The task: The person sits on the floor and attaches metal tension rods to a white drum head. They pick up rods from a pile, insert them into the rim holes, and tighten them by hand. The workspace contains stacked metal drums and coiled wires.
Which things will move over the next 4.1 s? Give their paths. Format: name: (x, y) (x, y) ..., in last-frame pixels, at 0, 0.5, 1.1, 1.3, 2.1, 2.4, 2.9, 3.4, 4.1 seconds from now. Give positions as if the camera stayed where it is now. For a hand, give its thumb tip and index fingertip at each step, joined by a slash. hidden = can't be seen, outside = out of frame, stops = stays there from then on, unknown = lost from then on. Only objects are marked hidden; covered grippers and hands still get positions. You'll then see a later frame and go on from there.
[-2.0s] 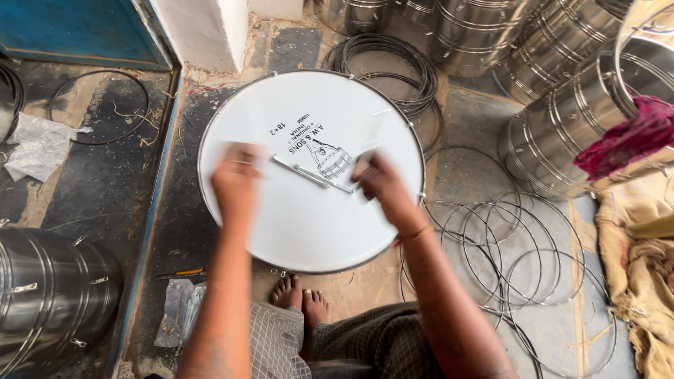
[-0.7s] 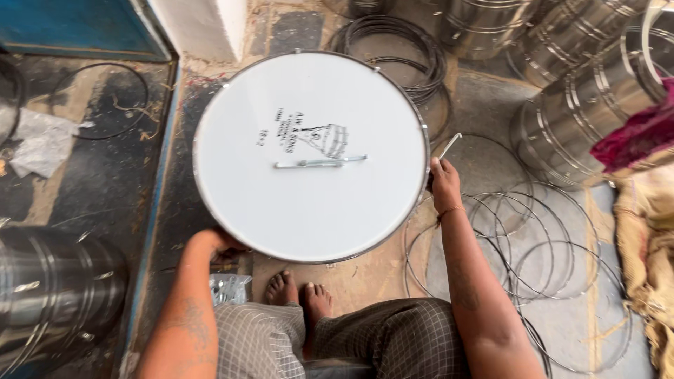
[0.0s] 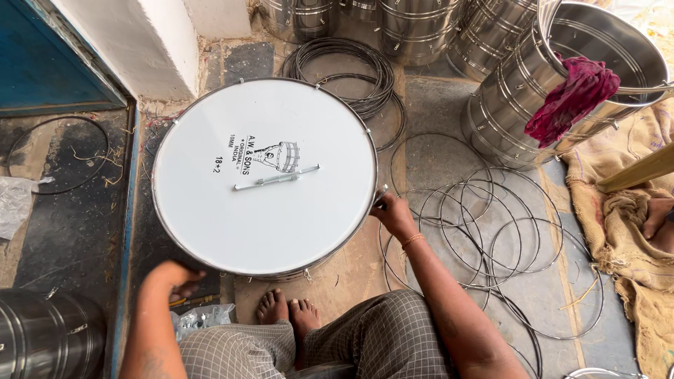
hooked metal tension rod: (380, 197) (372, 202) (394, 173) hidden hidden hidden hidden hidden hidden
left hand: (206, 275)/(197, 283) (270, 214)/(254, 219) (374, 200)/(366, 195) stops
right hand: (370, 211)/(375, 204) (361, 218)/(362, 205) (368, 224)/(371, 220) (364, 227)/(367, 226) (358, 225)/(365, 218) (358, 227)/(365, 215) (378, 217)/(383, 204) (379, 221)/(389, 200) (372, 225)/(380, 214)

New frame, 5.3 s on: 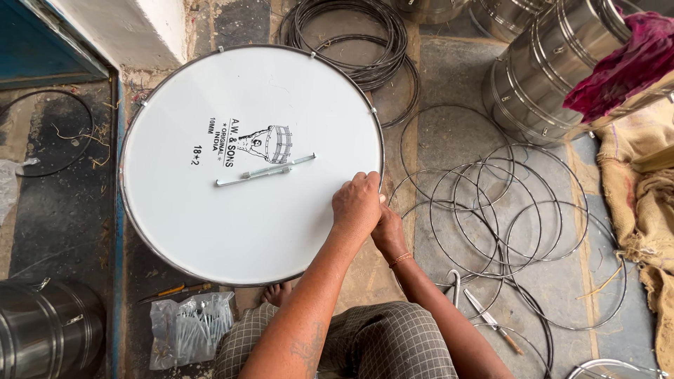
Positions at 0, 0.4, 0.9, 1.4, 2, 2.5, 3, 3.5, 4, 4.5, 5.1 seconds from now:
steel drum with white head: (251, 164) (251, 164) (266, 166) (273, 166) (245, 172) stops
hooked metal tension rod: (279, 166) (279, 166) (279, 166) (279, 166) (277, 151) (262, 166) (217, 164) (233, 166) (236, 169) (299, 176) (377, 214)
left hand: (381, 196)/(370, 190) (376, 195)/(368, 186) (190, 266)/(188, 262) (279, 289)/(279, 285) (234, 245)/(216, 256) (265, 173)/(274, 175) (240, 160)/(238, 166) (251, 164)/(248, 169) (256, 168)/(251, 173) (311, 177)/(301, 174) (334, 170)/(323, 175)
right hand: (366, 214)/(369, 210) (369, 215)/(371, 211) (365, 218)/(368, 216) (376, 179)/(379, 173) (259, 183)/(249, 180) (291, 172)/(300, 166) (280, 192)/(265, 179) (281, 193)/(264, 173) (274, 198)/(284, 186) (292, 166)/(299, 159) (377, 214)/(381, 208)

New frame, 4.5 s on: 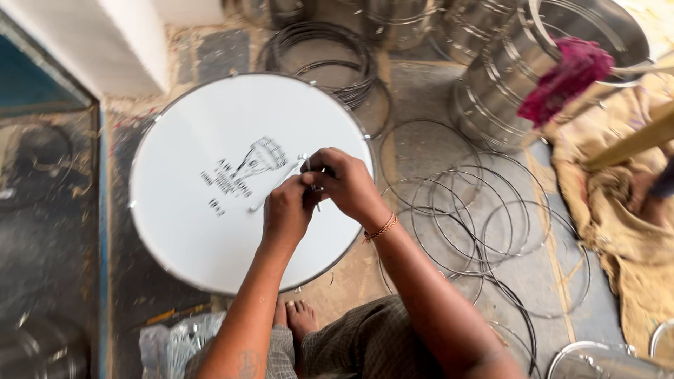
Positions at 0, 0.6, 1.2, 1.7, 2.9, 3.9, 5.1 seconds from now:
hooked metal tension rod: (313, 187) (379, 220) (369, 228) (368, 232) (368, 235) (368, 236) hidden
left hand: (324, 188)/(315, 185) (346, 180)/(334, 186) (354, 188)/(342, 193) (370, 217)/(358, 218) (377, 225)/(364, 221) stops
right hand: (309, 177)/(314, 171) (381, 220)/(384, 214) (367, 236)/(376, 227) (371, 243)/(380, 237) (360, 247)/(359, 237) (358, 239)/(363, 230) (363, 240)/(368, 220)

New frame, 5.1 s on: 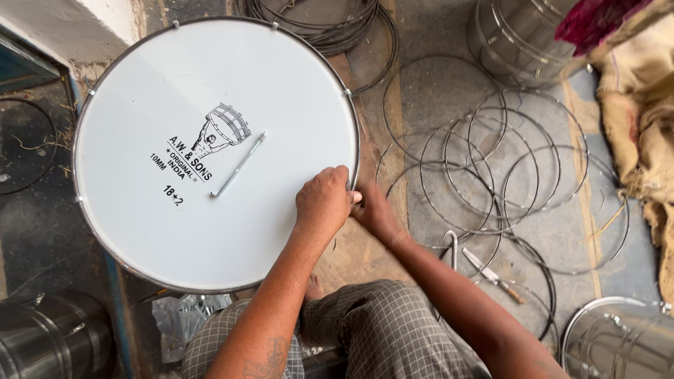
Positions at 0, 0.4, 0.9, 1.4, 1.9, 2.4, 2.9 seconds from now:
right hand: (351, 208)/(355, 187) (355, 203)/(360, 177) (350, 212)/(350, 201) (348, 209)/(352, 197) (349, 208)/(348, 198) (349, 207)/(347, 196) (349, 211)/(351, 204)

